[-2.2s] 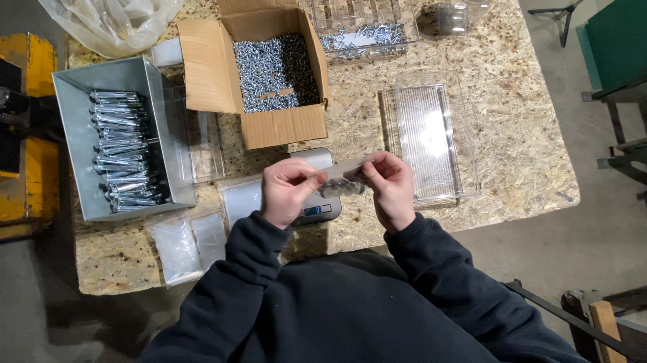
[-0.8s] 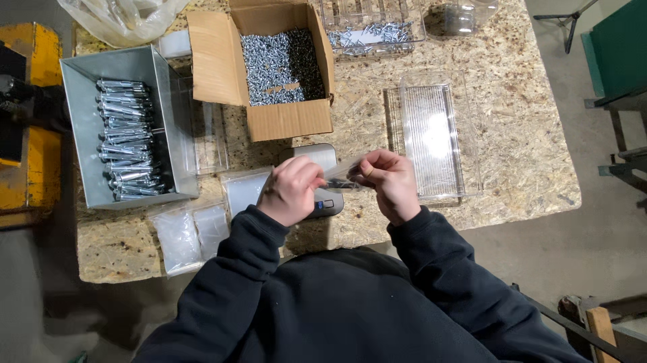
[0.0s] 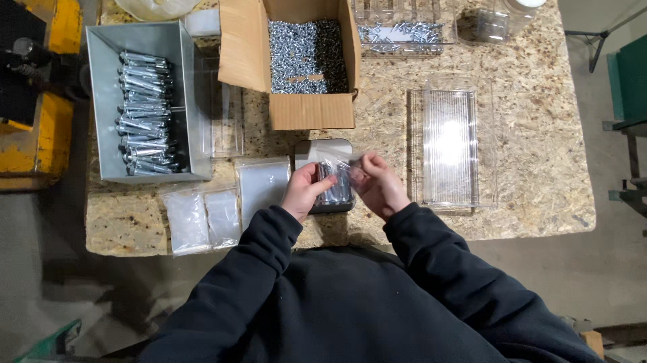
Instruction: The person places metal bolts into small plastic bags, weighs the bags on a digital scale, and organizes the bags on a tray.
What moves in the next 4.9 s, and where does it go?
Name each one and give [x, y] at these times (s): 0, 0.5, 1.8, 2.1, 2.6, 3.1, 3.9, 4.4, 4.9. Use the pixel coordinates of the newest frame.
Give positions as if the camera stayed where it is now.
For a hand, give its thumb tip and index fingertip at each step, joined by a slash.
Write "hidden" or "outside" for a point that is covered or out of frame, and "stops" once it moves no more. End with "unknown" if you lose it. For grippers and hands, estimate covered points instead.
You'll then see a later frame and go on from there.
clear zip bag filled with several bolts: [334, 176] [325, 176] [322, 176] [322, 174] [326, 173] [362, 177] [516, 157] [541, 121] [564, 144]
left hand: [340, 176]/[334, 174] [323, 176]/[315, 174] [297, 192]/[288, 184] [311, 182]/[301, 184] [312, 165]/[308, 171] [344, 169]/[345, 176] [470, 167]/[473, 151] [432, 172]/[422, 165] [442, 89]/[441, 77]
right hand: [363, 156]/[363, 159] [332, 176]/[346, 149] [373, 194]/[375, 171] [347, 175]/[353, 176] [335, 169]/[342, 172] [377, 172]/[377, 165] [502, 158]/[506, 155] [523, 127]/[530, 118] [556, 147]/[556, 144]

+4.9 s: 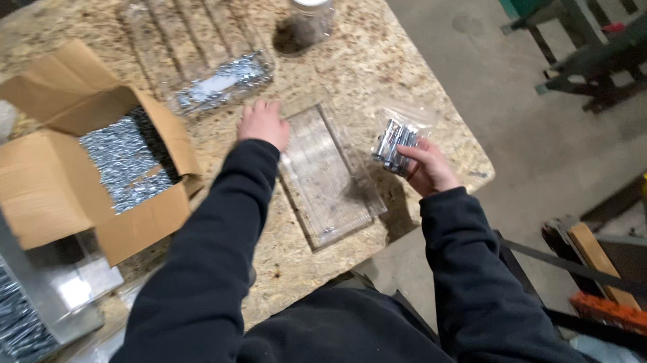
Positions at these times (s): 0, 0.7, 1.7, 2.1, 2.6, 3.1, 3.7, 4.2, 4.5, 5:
clear zip bag filled with several bolts: [398, 141] [409, 160] [271, 162] [261, 170] [261, 169] [263, 170] [257, 176] stops
clear ribbed plastic tray: [329, 171] [315, 169] [300, 146] [300, 148] [299, 149] [299, 151] stops
left hand: [283, 122]/[277, 110] [247, 170]/[245, 161] [251, 189]/[243, 185] [250, 189]/[241, 183] [252, 190]/[242, 184] [251, 192]/[242, 186] [243, 232]/[238, 218] [169, 319]/[169, 310] outside/[49, 359] [62, 319]/[61, 320]
right hand: [394, 146]/[397, 139] [414, 162]/[417, 162] [275, 155]/[274, 150] [264, 162]/[267, 161] [256, 169]/[263, 164] [275, 174]/[282, 168] [282, 177]/[282, 157] [266, 183]/[268, 166] [221, 270]/[211, 252] [185, 323]/[166, 313]

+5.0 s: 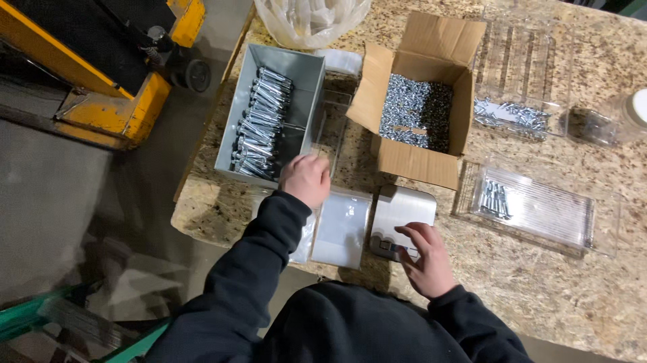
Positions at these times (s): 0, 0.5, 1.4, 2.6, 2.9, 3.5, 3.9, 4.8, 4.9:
long silver bolt: hidden hidden [294, 174] [368, 223] [324, 188] hidden hidden hidden hidden
pack of large clear zip bags: [342, 229] [342, 229] [342, 229] [342, 229] [342, 229] [342, 229] [342, 229] [349, 245] [347, 248]
left hand: [326, 172]/[324, 172] [251, 153]/[253, 147] [296, 179]/[296, 177] [309, 221]/[313, 214] [316, 203]/[321, 194] [257, 145]/[257, 146] [295, 158]/[295, 160] [348, 213]/[357, 224] [352, 214]/[355, 215]
right hand: [400, 249]/[396, 230] [395, 245]/[392, 228] [360, 238]/[354, 228] [365, 218]/[361, 212] [320, 188]/[319, 189] [367, 223]/[367, 211] [383, 240]/[382, 230] [365, 240]/[370, 236] [359, 234]/[365, 237]

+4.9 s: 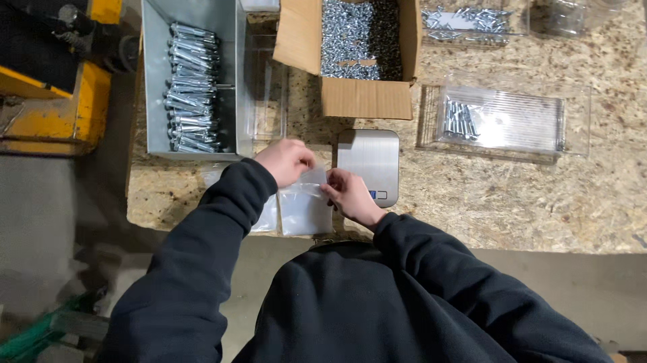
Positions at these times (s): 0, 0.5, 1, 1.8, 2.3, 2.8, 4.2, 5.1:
pack of large clear zip bags: [305, 204] [308, 204] [307, 210] [303, 207] [308, 185] stops
clear zip bag: [307, 184] [308, 188] [303, 191] [290, 151] [291, 170] [334, 181] [344, 198] [347, 186]
left hand: [305, 167]/[309, 168] [306, 175]/[303, 171] [295, 182]/[301, 174] [274, 126]/[277, 130] [255, 161]/[262, 160] [325, 189]/[321, 169] [343, 212]/[345, 192] [346, 204]/[347, 183]
right hand: [319, 187]/[326, 189] [325, 184]/[328, 183] [323, 185]/[326, 185] [321, 183]/[325, 180] [316, 160]/[303, 164] [338, 184]/[340, 176] [337, 197]/[345, 195] [341, 192]/[344, 195]

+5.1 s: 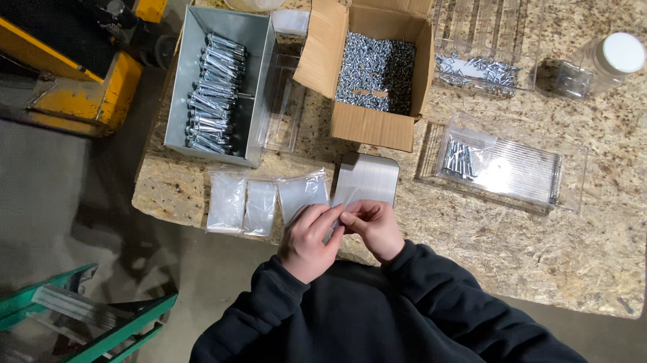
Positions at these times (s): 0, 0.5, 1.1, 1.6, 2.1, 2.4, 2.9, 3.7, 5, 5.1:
clear zip bag: [343, 209] [349, 199] [350, 201] [350, 202] [348, 210] [348, 208] [331, 204] [329, 216] [248, 202] [243, 203]
left hand: [338, 225]/[342, 206] [343, 224]/[347, 202] [343, 225]/[346, 207] [349, 227]/[348, 211] [336, 215]/[337, 220] [333, 210]/[334, 217] [304, 191]/[308, 194] [341, 258]/[341, 184] [268, 214]/[243, 186] [262, 214]/[235, 185]
right hand: [337, 213]/[339, 216] [341, 208]/[343, 210] [342, 215]/[346, 211] [342, 220]/[347, 215] [344, 212]/[344, 219] [345, 207]/[345, 218] [348, 210]/[348, 220] [338, 216]/[337, 222] [331, 176]/[331, 179] [311, 174]/[311, 176]

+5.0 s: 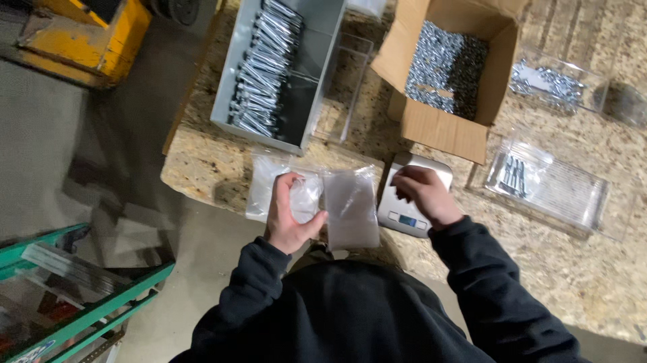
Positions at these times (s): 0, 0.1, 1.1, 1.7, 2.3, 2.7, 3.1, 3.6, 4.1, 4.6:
clear zip bag: [306, 198] [301, 197] [246, 187] [296, 177] [340, 196] [355, 208] [356, 207] [354, 213] [280, 205] [246, 199]
long silver bolt: hidden hidden hidden [306, 178] [348, 191] [369, 199] [371, 199] [369, 213] [293, 196] [260, 189]
left hand: [327, 213]/[302, 179] [321, 212]/[294, 177] [271, 199]/[226, 168] [316, 186]/[286, 148] [339, 192]/[334, 174] [355, 181]/[358, 196] [348, 177]/[364, 190] [338, 184]/[367, 196] [249, 191]/[281, 180] [213, 185]/[255, 170]
right hand: [394, 179]/[392, 182] [374, 175]/[372, 176] [249, 108]/[251, 105] [307, 180]/[307, 170] [349, 175]/[351, 173] [372, 182]/[371, 174] [383, 179]/[383, 178] [387, 178]/[374, 174] [309, 128]/[301, 117] [263, 91]/[266, 79]

